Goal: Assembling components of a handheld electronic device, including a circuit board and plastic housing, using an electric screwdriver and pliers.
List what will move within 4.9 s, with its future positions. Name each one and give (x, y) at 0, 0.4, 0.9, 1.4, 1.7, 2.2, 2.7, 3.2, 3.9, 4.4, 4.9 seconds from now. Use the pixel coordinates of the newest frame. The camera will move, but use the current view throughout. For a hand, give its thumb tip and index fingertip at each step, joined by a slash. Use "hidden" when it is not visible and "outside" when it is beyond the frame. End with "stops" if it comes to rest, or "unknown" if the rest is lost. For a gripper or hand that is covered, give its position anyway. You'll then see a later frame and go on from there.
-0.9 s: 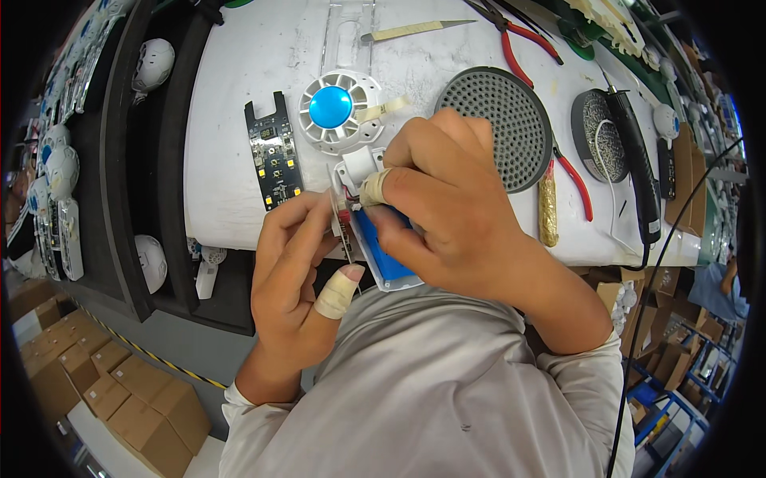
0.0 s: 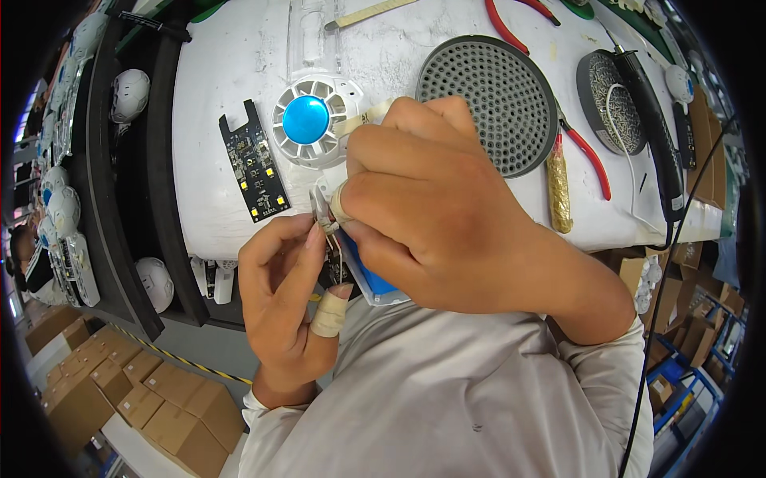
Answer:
black notched circuit board: (332, 245) (331, 246) (330, 246) (334, 246) (329, 236) (329, 232) (347, 231) (346, 230) (342, 238) (347, 230) (344, 237)
white handheld fan with blue battery: (341, 191) (343, 191) (342, 192) (348, 189) (358, 191) (360, 187) (365, 186) (367, 185) (376, 191) (373, 189) (370, 193)
left hand: (349, 285)/(322, 231) (344, 281)/(324, 232) (344, 278)/(325, 234) (354, 278)/(336, 236) (353, 285)/(312, 225) (343, 276)/(310, 221) (368, 275)/(327, 219) (367, 270)/(329, 219) (365, 270)/(334, 225) (362, 267)/(329, 218) (336, 258)/(300, 195)
right hand: (375, 221)/(384, 225) (368, 229)/(380, 225) (366, 235)/(372, 227) (365, 237)/(371, 234) (412, 219)/(420, 199) (395, 215)/(397, 194) (395, 224)/(401, 208) (392, 227)/(395, 215) (399, 236)/(410, 243) (390, 225)/(397, 223) (395, 220)/(401, 212)

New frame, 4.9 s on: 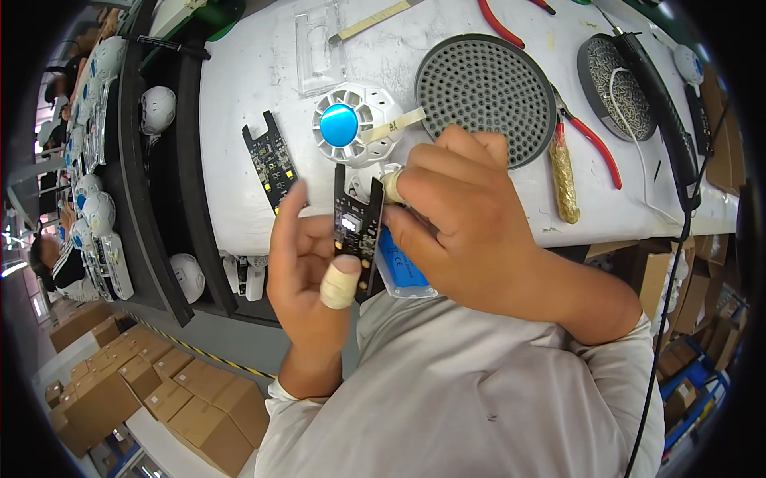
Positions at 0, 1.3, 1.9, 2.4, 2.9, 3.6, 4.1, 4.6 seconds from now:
black notched circuit board: (356, 229) (376, 235) (385, 234) (382, 233) (386, 230) stops
left hand: (347, 248)/(316, 193) (376, 255)/(355, 207) (386, 251)/(368, 209) unknown
right hand: (400, 213)/(404, 205) (386, 199)/(430, 197) (396, 199)/(425, 195) (393, 196)/(425, 192) unknown

